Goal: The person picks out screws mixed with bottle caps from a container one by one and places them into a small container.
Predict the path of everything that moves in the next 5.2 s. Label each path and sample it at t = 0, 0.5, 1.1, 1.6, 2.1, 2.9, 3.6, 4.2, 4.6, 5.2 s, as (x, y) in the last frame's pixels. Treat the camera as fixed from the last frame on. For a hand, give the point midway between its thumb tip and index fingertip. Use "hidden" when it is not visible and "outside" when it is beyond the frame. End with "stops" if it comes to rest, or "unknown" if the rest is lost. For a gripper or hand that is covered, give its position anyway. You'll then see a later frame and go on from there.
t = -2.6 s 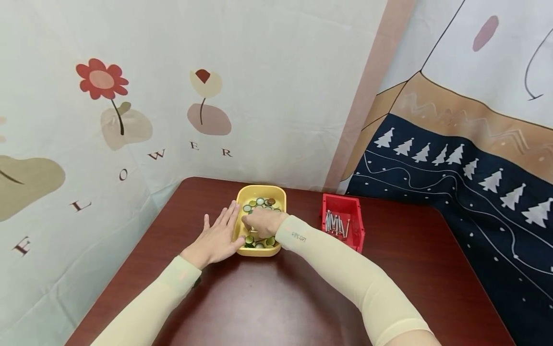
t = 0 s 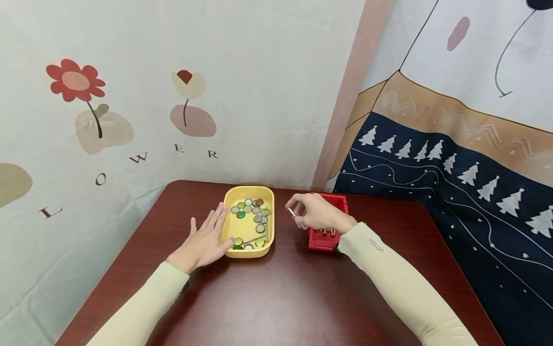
long silver screw: (294, 214) (309, 212) (319, 212) (321, 210) (320, 210) (318, 211) (318, 217) hidden hidden hidden
right hand: (283, 217) (297, 212) (310, 209) (312, 208) (310, 209) (308, 210) (311, 205) (297, 210) (272, 221) (234, 243)

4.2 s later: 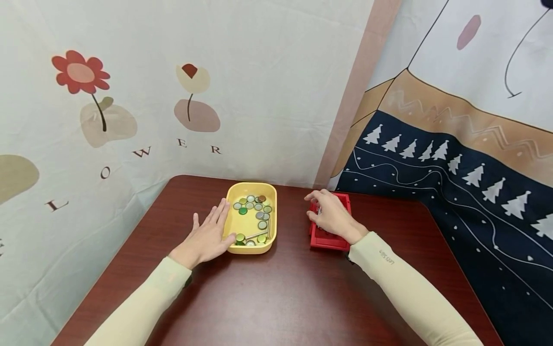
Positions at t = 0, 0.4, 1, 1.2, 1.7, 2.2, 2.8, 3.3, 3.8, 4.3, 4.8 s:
long silver screw: (257, 235) (257, 235) (249, 231) (247, 229) (241, 226) (246, 224) (249, 216) (255, 212) (260, 214) (270, 216) (279, 219)
right hand: (299, 207) (274, 219) (236, 239) (233, 239) (242, 232) (247, 223) (248, 209) (252, 206) (253, 205) (259, 205) (267, 207)

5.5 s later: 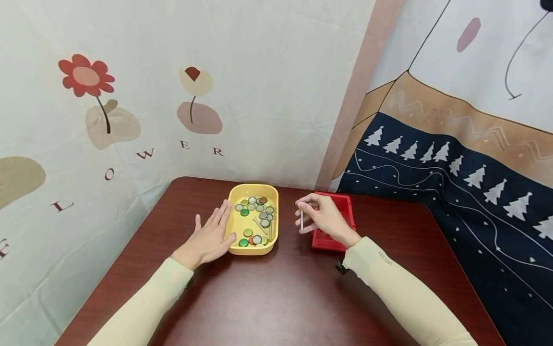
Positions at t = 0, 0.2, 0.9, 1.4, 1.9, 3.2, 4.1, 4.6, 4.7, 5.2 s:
long silver screw: (302, 221) (307, 220) (327, 217) (327, 217) (326, 219) hidden hidden hidden hidden hidden
right hand: (288, 208) (295, 207) (316, 206) (316, 208) (319, 207) (277, 215) (244, 226) (249, 229) (248, 229) (243, 227)

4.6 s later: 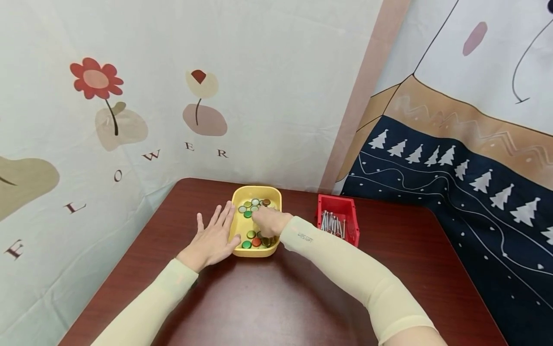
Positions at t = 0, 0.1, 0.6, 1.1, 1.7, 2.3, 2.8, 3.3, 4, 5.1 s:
long silver screw: hidden hidden hidden hidden (256, 223) (259, 225) (271, 228) (290, 231) (317, 224) (335, 221)
right hand: (252, 230) (252, 231) (246, 228) (244, 229) (244, 228) (247, 226) (259, 226) (278, 228) (306, 216) (327, 209)

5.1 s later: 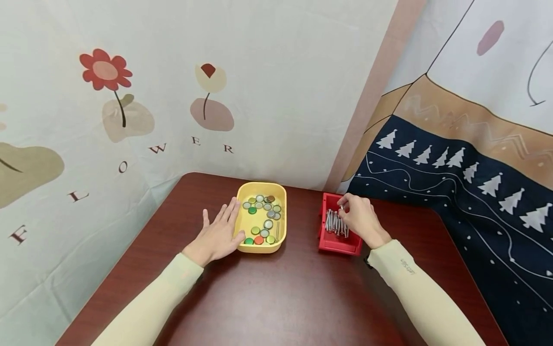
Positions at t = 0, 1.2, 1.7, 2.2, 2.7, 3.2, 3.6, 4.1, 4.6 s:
right hand: (332, 208) (326, 206) (304, 215) (281, 225) (262, 234) (261, 232) (263, 230) (253, 222) (251, 220)

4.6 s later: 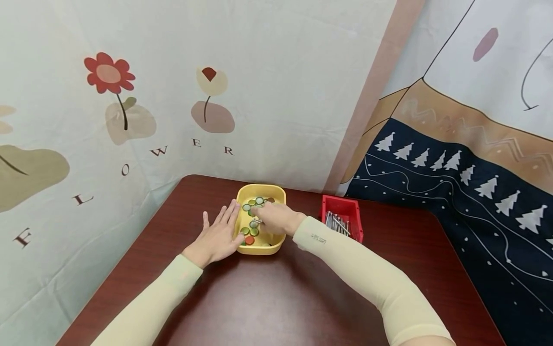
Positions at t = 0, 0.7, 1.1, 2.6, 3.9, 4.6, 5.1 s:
long silver screw: hidden (261, 220) (262, 221) (274, 219) (309, 219) (333, 217) (334, 217)
right hand: (251, 222) (250, 222) (250, 220) (261, 217) (296, 213) (321, 211) (323, 209)

